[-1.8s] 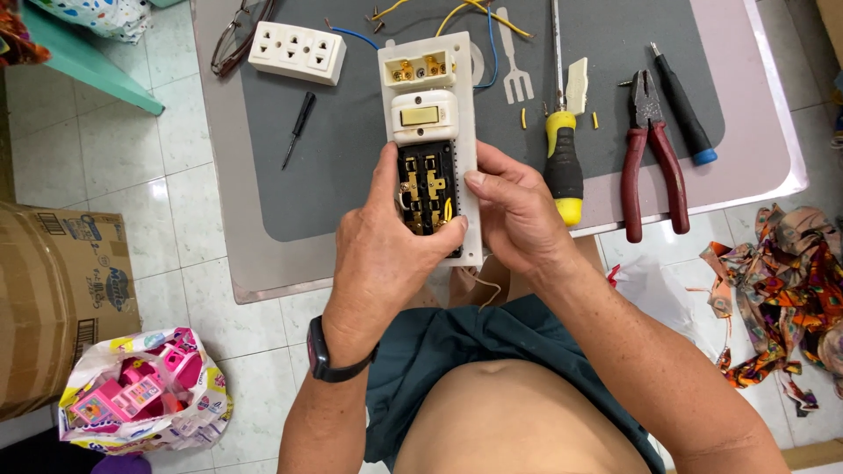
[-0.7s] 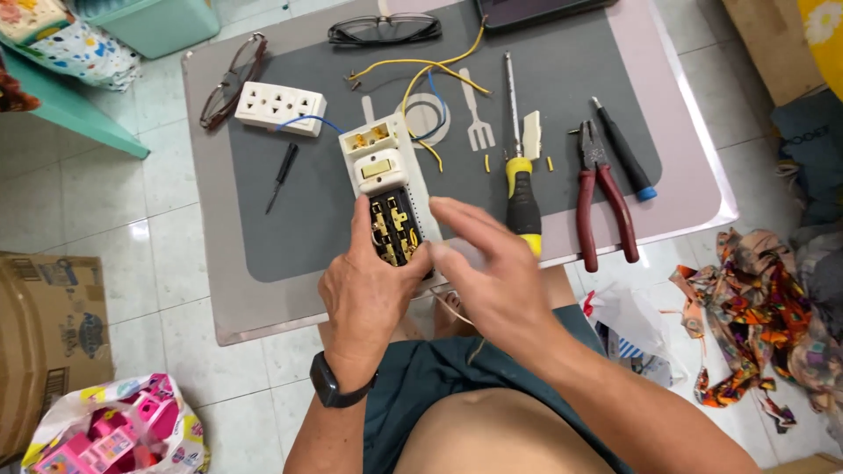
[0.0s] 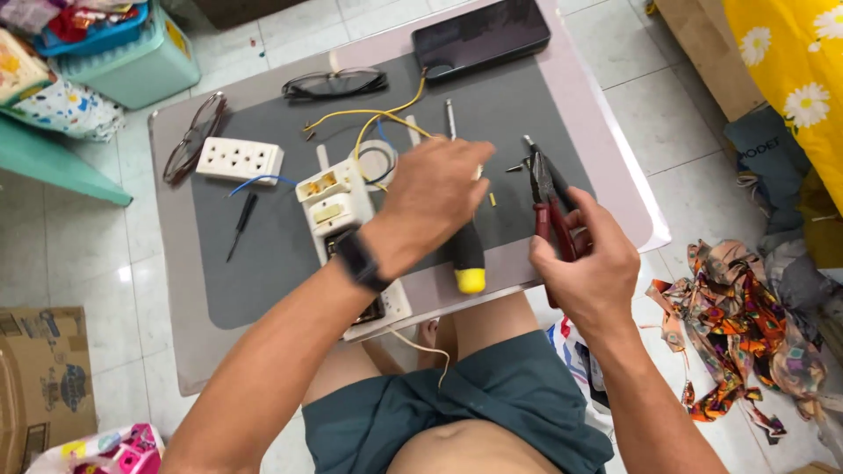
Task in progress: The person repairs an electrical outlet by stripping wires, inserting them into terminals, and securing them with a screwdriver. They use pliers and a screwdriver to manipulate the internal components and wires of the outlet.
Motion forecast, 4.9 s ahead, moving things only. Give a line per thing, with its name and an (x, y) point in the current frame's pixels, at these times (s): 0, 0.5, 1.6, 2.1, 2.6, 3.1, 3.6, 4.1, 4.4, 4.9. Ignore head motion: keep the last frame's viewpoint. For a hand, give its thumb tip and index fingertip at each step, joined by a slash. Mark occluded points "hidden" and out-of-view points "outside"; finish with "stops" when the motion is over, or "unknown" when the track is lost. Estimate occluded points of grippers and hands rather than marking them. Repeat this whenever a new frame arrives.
white switch board with black outlet base: (349, 248) (349, 248) (349, 248) (349, 239) (387, 248) (375, 249) (352, 248) (343, 243) stops
red-handled pliers: (549, 221) (573, 155) (573, 166) stops
black screwdriver with blue cap: (555, 178) (555, 178) (444, 246) (359, 286) (385, 293) (367, 308) (338, 307) stops
left hand: (479, 183)/(486, 155) (486, 139)/(509, 129) (280, 248)/(285, 236) (282, 284)/(284, 262) (272, 281)/(277, 262) (280, 279)/(284, 265) (294, 274)/(298, 263) (302, 266)/(302, 253) (309, 255)/(308, 249) (319, 258)/(321, 248)
right hand: (536, 240)/(569, 190) (571, 181)/(581, 147) (446, 298)/(449, 272) (373, 313)/(395, 255) (400, 296)/(407, 250) (379, 306)/(391, 251) (354, 305)/(361, 254) (344, 306)/(355, 251) (344, 301)/(359, 249) (338, 300)/(357, 248)

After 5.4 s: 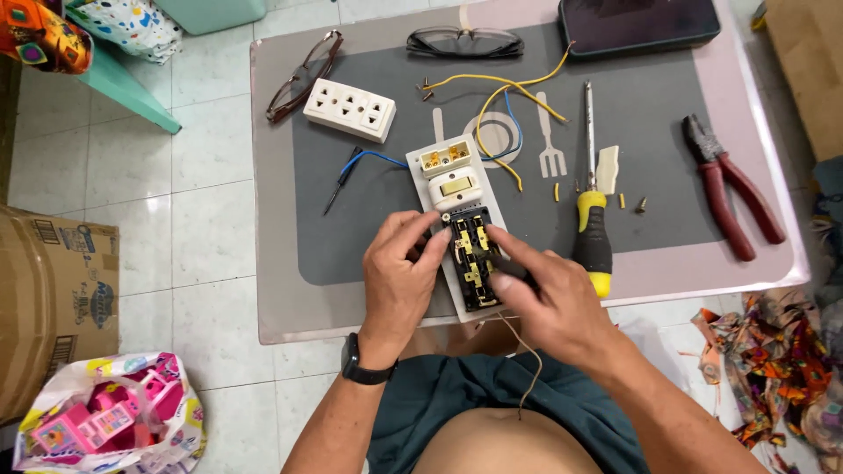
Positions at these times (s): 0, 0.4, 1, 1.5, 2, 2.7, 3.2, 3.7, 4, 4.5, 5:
white switch board with black outlet base: (460, 224) (465, 232) (457, 235) (455, 233) (455, 234) (432, 237) (426, 237) (433, 236) (437, 238) stops
black screwdriver with blue cap: (507, 267) (506, 234) (486, 213) (475, 216) (446, 207) (463, 198) (465, 200) (449, 198) (440, 215) (443, 206) (431, 222)
small metal screw: (445, 217) (448, 223) (441, 227) (441, 226) (441, 224) (424, 230) (424, 231) (415, 234) (413, 238) stops
left hand: (449, 230)/(436, 207) (444, 239)/(447, 216) (435, 240)/(438, 217) (436, 238)/(438, 219) (436, 241)/(431, 217) (426, 254)/(415, 242) (490, 310)/(437, 242) (483, 312)/(443, 248) (490, 308)/(439, 248) stops
right hand: (496, 282)/(489, 230) (528, 248)/(512, 229) (467, 214)/(483, 207) (458, 218)/(472, 212) (443, 207)/(464, 199) (466, 200)/(481, 160) (469, 195)/(489, 161) (438, 188)/(496, 166) (434, 200)/(485, 184) (433, 220)/(472, 184) (426, 210)/(468, 202)

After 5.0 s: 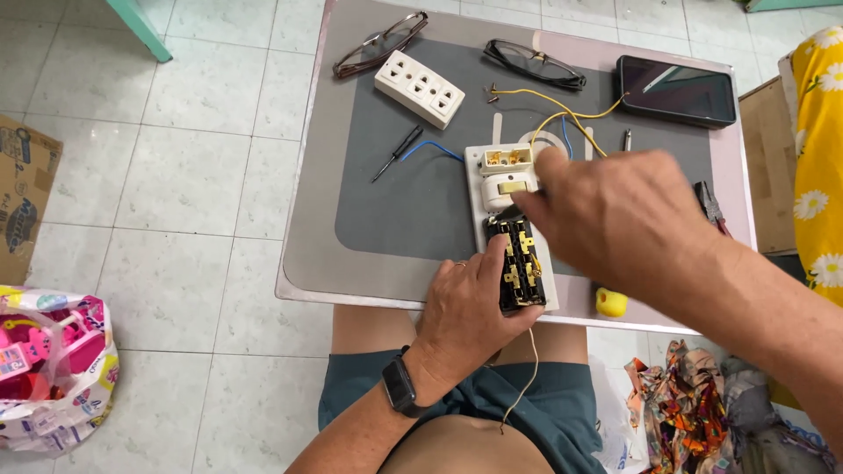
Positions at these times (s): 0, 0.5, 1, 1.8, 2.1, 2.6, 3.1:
right hand: (520, 194)/(563, 196) (518, 193)/(566, 181) (528, 204)/(565, 192) (504, 197)/(568, 192) (534, 222)/(543, 205) (537, 196)/(562, 170) (524, 199)/(544, 189)

